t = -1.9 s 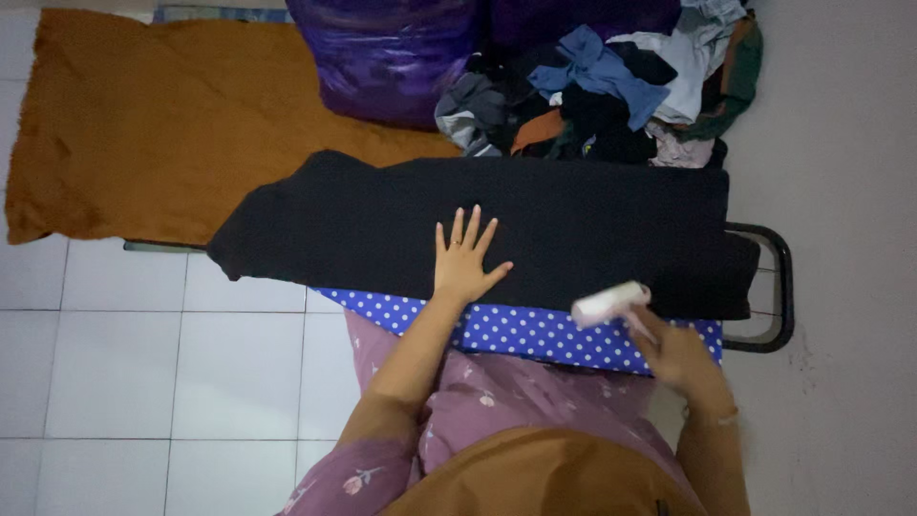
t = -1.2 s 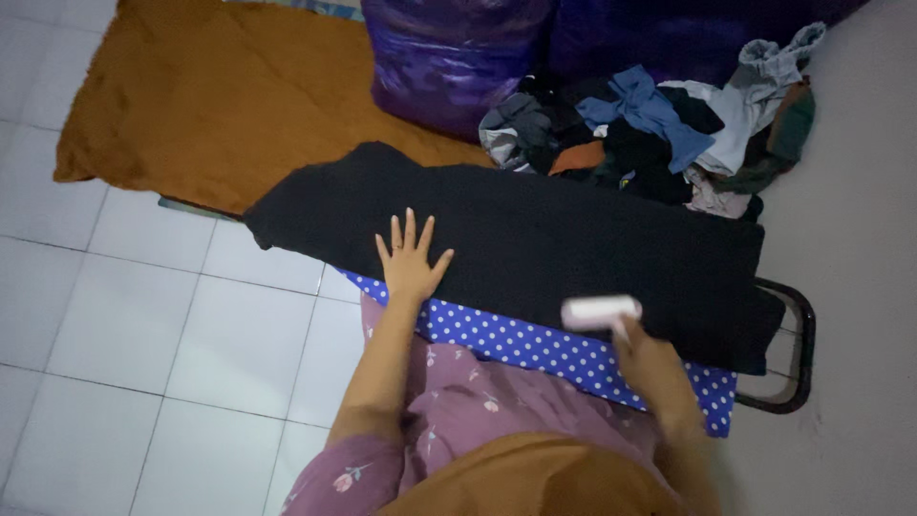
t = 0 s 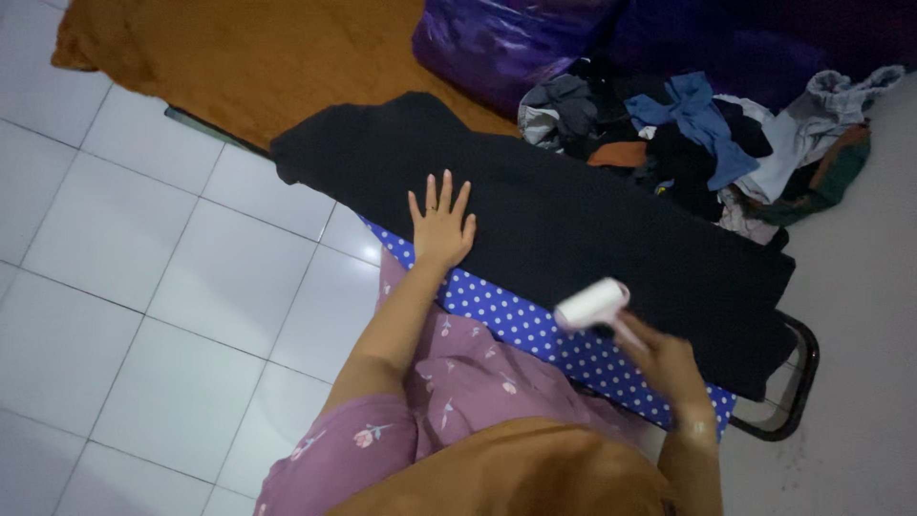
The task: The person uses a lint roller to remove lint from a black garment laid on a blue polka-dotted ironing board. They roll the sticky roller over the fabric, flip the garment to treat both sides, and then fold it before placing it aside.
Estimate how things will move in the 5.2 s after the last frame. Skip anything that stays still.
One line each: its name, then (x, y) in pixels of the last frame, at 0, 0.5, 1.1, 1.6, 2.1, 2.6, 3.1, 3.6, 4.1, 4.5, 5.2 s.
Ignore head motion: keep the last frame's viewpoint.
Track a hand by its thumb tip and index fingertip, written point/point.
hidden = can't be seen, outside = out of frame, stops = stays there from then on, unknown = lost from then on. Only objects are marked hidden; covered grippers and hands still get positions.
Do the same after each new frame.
pink lint roller: (596, 307) (516, 189) (711, 314) (513, 208) (781, 344) (548, 209) (699, 301) (572, 245) (600, 267) (709, 329) (577, 268)
left hand: (474, 219)/(464, 181) (469, 211)/(450, 179) (474, 215)/(457, 188) (466, 213)/(452, 188) (480, 215)/(465, 191) (469, 209)/(461, 190) (467, 207)/(456, 187) (457, 213)/(452, 196) (453, 216)/(449, 202) (457, 214)/(451, 198) (458, 214)/(454, 195)
right hand: (621, 337)/(622, 315) (536, 215)/(533, 191) (750, 337)/(739, 311) (540, 233)/(532, 204) (811, 355)/(816, 351) (567, 236)/(567, 214) (738, 325)/(728, 304) (600, 271)/(593, 249) (635, 294)/(627, 270) (736, 355)/(728, 332) (605, 291)/(597, 268)

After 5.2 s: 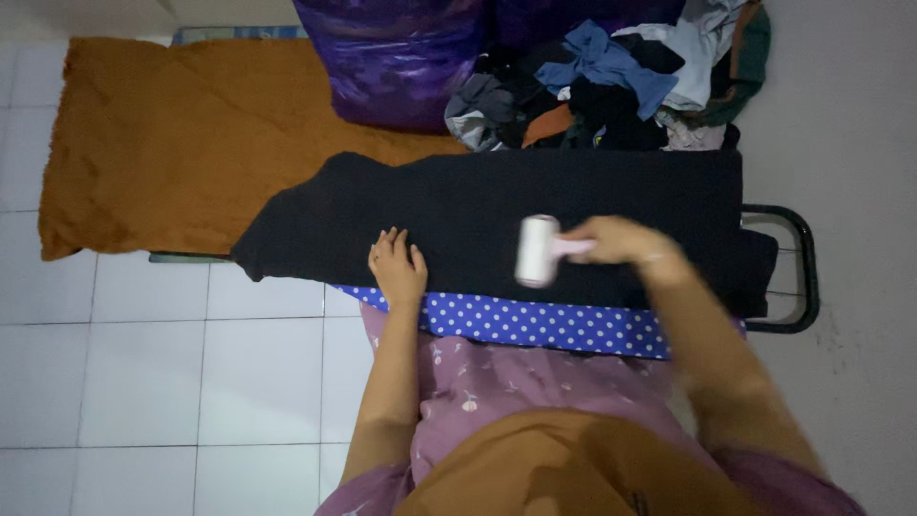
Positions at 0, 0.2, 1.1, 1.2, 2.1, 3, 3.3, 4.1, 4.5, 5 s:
pink lint roller: (542, 251) (672, 265) (518, 256) (590, 258) (433, 241) (799, 265) (750, 262) (769, 212) (760, 202) (850, 154)
black trousers: (509, 225) (509, 225) (509, 225) (509, 225) (509, 225) (535, 225) (546, 230) (530, 200) (517, 198) (548, 124)
left hand: (412, 246)/(402, 231) (413, 245)/(404, 231) (399, 245)/(373, 231) (406, 245)/(369, 231) (392, 251)/(374, 234) (366, 256)/(325, 276) (338, 236)/(333, 240) (348, 207)/(344, 212) (346, 210)/(341, 213) (222, 112)/(218, 107)
right hand: (575, 262)/(561, 243) (711, 275)/(699, 258) (551, 265)/(532, 250) (627, 267)/(611, 251) (466, 256)/(452, 232) (770, 297)/(786, 297) (701, 283)/(720, 281) (709, 228)/(735, 227) (699, 210)/(731, 213) (817, 134)/(827, 113)

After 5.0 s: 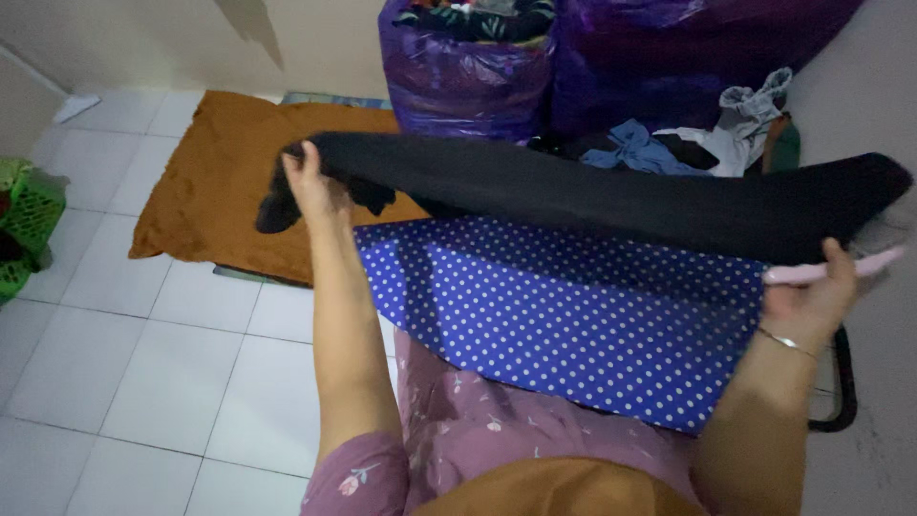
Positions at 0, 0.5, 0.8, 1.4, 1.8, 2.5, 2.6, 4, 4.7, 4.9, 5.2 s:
pink lint roller: (860, 264) (886, 380) (841, 401) (792, 368) (819, 374) (870, 386) (858, 369) (603, 310) (541, 315) (488, 301) (661, 335)
black trousers: (573, 193) (479, 215) (534, 271) (526, 267) (558, 242) (538, 287) (540, 286) (540, 273) stops
left hand: (308, 141)/(305, 137) (304, 25)/(297, 27) (415, 177)/(409, 181) (344, 291)/(350, 289) (335, 188)/(342, 180) (425, 286)/(415, 266) (478, 282)/(477, 259) (487, 300)/(473, 275) (467, 295)/(452, 271) (459, 295)/(449, 273) (466, 291)/(457, 272)
right hand: (826, 240)/(839, 224) (906, 339)/(893, 323) (808, 381)/(804, 379) (735, 372)/(744, 375) (841, 359)/(855, 355) (794, 403)/(819, 400) (783, 395)/(805, 386) (639, 333)/(644, 312) (570, 320)/(569, 307) (510, 306)/(511, 292) (690, 338)/(696, 330)

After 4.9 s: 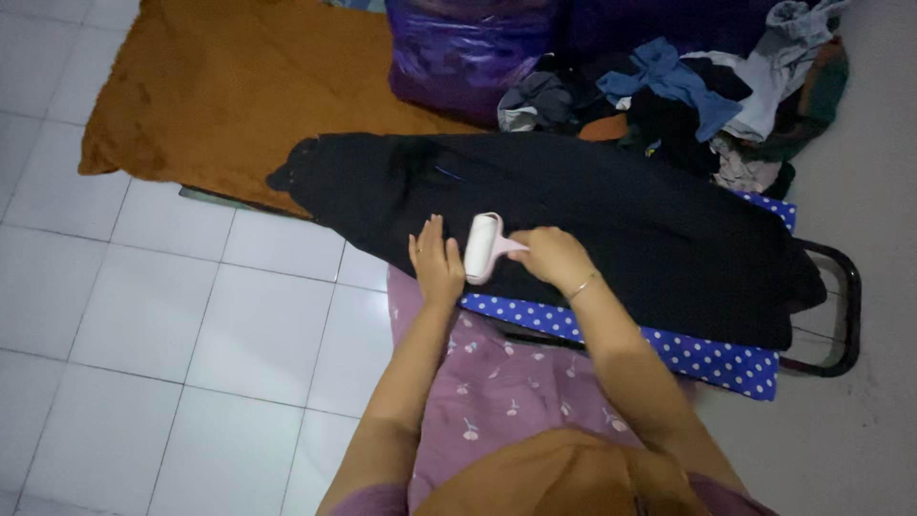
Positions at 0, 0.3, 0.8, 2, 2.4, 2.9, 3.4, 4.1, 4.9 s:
pink lint roller: (486, 248) (665, 280) (836, 246) outside outside (715, 276) (571, 241) (744, 294) (632, 265)
black trousers: (552, 222) (552, 222) (559, 224) (563, 258) (551, 227) (537, 214) stops
left hand: (454, 241)/(442, 218) (460, 237)/(451, 216) (515, 226)/(518, 205) (507, 238)/(506, 219) (439, 157)/(429, 144) (533, 242)/(524, 205) (482, 231)/(472, 201) (476, 232)/(464, 202) (449, 229)/(435, 203)
right hand: (510, 254)/(510, 238) (696, 283)/(702, 275) (803, 291)/(814, 299) outside (868, 296)/(891, 301) (741, 315)/(756, 298) (595, 252)/(596, 236) (768, 297)/(772, 281) (663, 278)/(656, 261)

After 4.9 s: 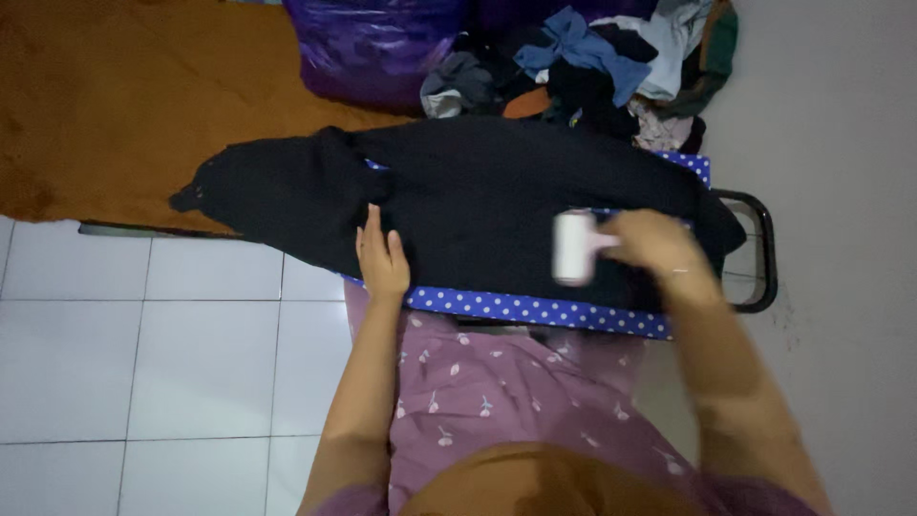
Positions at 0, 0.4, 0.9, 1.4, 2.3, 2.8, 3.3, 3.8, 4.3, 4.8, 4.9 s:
pink lint roller: (577, 248) (625, 257) (496, 246) (658, 254) (657, 262) (459, 241) (570, 252) (570, 255) (490, 246) (657, 271) (599, 259)
left hand: (392, 233)/(374, 208) (397, 234)/(376, 210) (399, 242)/(381, 217) (405, 242)/(387, 218) (401, 244)/(393, 222) (399, 243)/(388, 222) stops
right hand: (608, 258)/(600, 241) (644, 245)/(652, 244) (503, 229)/(508, 228) (686, 249)/(685, 235) (695, 272)/(686, 255) (491, 249)/(480, 232) (606, 264)/(595, 243) (601, 257)/(606, 250) (521, 252)/(507, 235) (684, 265)/(682, 259) (629, 261)/(629, 252)

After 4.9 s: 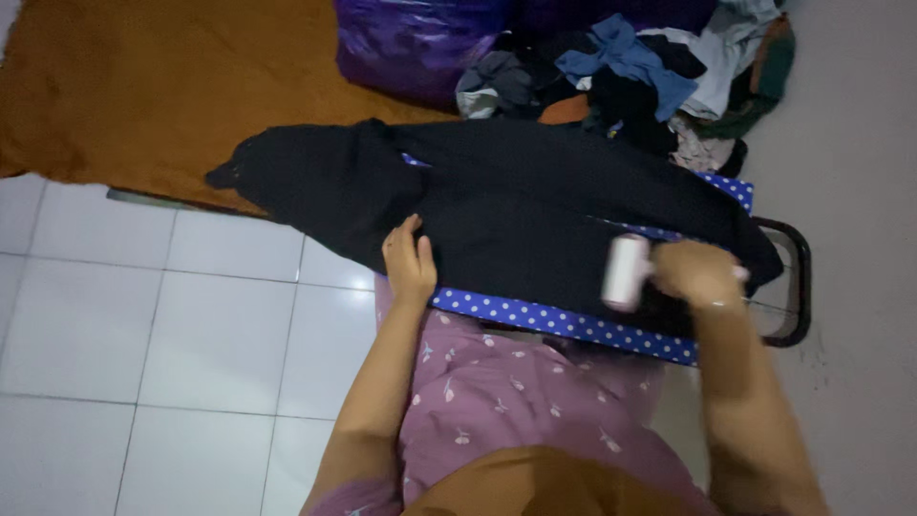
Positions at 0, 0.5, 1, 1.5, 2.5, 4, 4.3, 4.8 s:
pink lint roller: (629, 272) (459, 237) (671, 303) (438, 228) (489, 242) (687, 303) (507, 246) (553, 265)
black trousers: (509, 212) (509, 212) (509, 212) (509, 212) (509, 212) (509, 212) (509, 212) (493, 250)
left hand: (425, 239)/(415, 218) (420, 240)/(404, 217) (430, 243)/(418, 220) (420, 240)/(408, 220) (422, 245)/(415, 228) (442, 249)/(438, 233) (437, 249)/(430, 229) (382, 235)/(361, 224)
right hand: (661, 278)/(661, 268) (491, 255)/(482, 232) (723, 315)/(721, 311) (477, 239)/(475, 233) (526, 244)/(527, 242) (742, 314)/(723, 288) (553, 262)/(537, 238) (599, 296)/(598, 264)

